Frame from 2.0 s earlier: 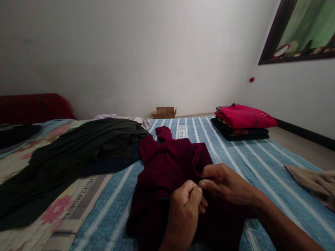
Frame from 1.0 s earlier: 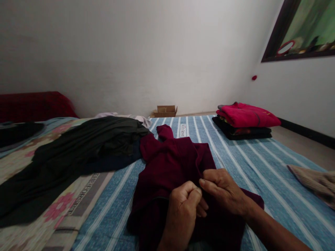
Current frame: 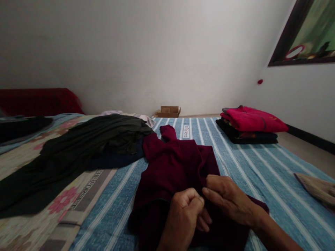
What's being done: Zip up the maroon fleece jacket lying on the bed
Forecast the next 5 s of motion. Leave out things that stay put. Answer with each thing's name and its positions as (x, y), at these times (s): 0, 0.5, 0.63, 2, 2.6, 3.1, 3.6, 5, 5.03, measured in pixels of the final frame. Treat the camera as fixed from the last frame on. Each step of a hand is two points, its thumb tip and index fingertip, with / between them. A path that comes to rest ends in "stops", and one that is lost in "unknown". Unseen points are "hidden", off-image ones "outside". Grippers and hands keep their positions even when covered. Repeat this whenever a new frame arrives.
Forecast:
left hand: (202, 199)/(205, 212) (209, 196)/(211, 208) (209, 196)/(211, 208) (210, 193)/(210, 207) (211, 192)/(212, 206) (212, 191)/(214, 206) (200, 196)/(203, 213) (195, 195)/(197, 209) (195, 195)/(198, 209)
right hand: (204, 191)/(218, 200) (215, 177)/(220, 193) (214, 184)/(222, 195) (212, 180)/(226, 191) (214, 180)/(228, 190) (210, 184)/(224, 194) (200, 191)/(207, 200) (194, 185)/(208, 195) (194, 186)/(208, 194)

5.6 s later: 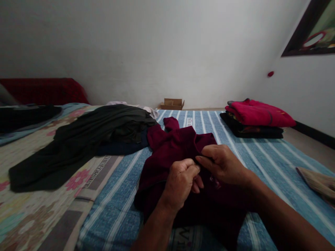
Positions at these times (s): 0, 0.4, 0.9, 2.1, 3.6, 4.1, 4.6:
maroon fleece jacket: (181, 153) (181, 156) (184, 157) (185, 157) (180, 138) (181, 146) (181, 148)
left hand: (200, 166)/(201, 177) (198, 171)/(198, 182) (207, 173)/(207, 184) (211, 169)/(211, 181) (148, 154)/(158, 153) (147, 147)/(143, 134) (121, 125)/(125, 129)
right hand: (199, 158)/(214, 166) (197, 161)/(211, 170) (211, 158)/(221, 168) (211, 157)/(222, 167) (264, 90)/(267, 93) (258, 133)/(255, 132) (267, 140)/(265, 140)

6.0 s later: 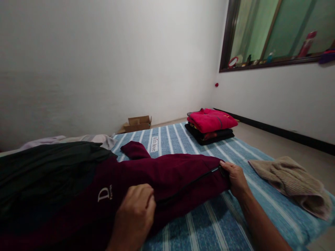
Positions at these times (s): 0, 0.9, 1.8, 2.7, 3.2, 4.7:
maroon fleece jacket: (157, 181) (146, 193) (141, 198) (137, 202) (138, 202) (139, 200)
left hand: (152, 196)/(157, 194) (217, 187)/(219, 191) (206, 190)/(210, 198) (206, 189)/(212, 196) (211, 186)/(215, 198) (214, 189)/(215, 199)
right hand: (220, 162)/(219, 166) (218, 178)/(226, 191) (211, 186)/(218, 198) (212, 186)/(220, 199) (216, 183)/(229, 196) (216, 180)/(228, 193)

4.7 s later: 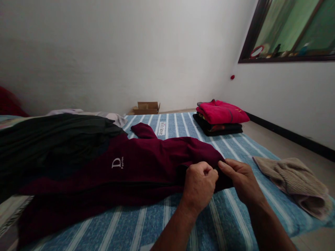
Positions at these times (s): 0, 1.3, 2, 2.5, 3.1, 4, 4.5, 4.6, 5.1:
maroon fleece jacket: (147, 169) (149, 169) (149, 169) (147, 171) (145, 172) (144, 174) (146, 182) stops
left hand: (215, 171)/(215, 179) (218, 174)/(220, 182) (218, 173)/(219, 182) (217, 182)/(221, 189) (208, 189)/(211, 201) (201, 187)/(204, 195) (236, 191)/(240, 199) (228, 193)/(231, 201) (222, 188)/(225, 199)
right hand: (219, 164)/(228, 176) (223, 178)/(222, 181) (226, 176)/(222, 176) (222, 180)/(224, 189) (211, 187)/(219, 199) (206, 188)/(213, 200) (247, 187)/(248, 188) (235, 190)/(241, 203) (231, 184)/(229, 185)

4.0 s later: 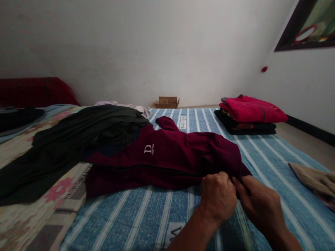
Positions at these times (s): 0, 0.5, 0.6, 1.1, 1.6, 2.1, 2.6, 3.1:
maroon fleece jacket: (173, 159) (177, 166) (177, 166) (176, 167) (178, 166) (176, 166) (174, 167) (173, 167)
left hand: (228, 180)/(230, 188) (277, 189)/(281, 198) (264, 190)/(267, 198) (256, 184)/(259, 195) (256, 182)/(257, 195) (251, 194)/(246, 179) (219, 198)/(219, 178) (209, 191)/(211, 178)
right hand: (236, 182)/(241, 195) (291, 187)/(290, 190) (275, 188)/(279, 202) (267, 182)/(263, 183) (270, 175)/(263, 175) (273, 179)/(263, 182) (275, 181)/(267, 182) (268, 180)/(263, 184)

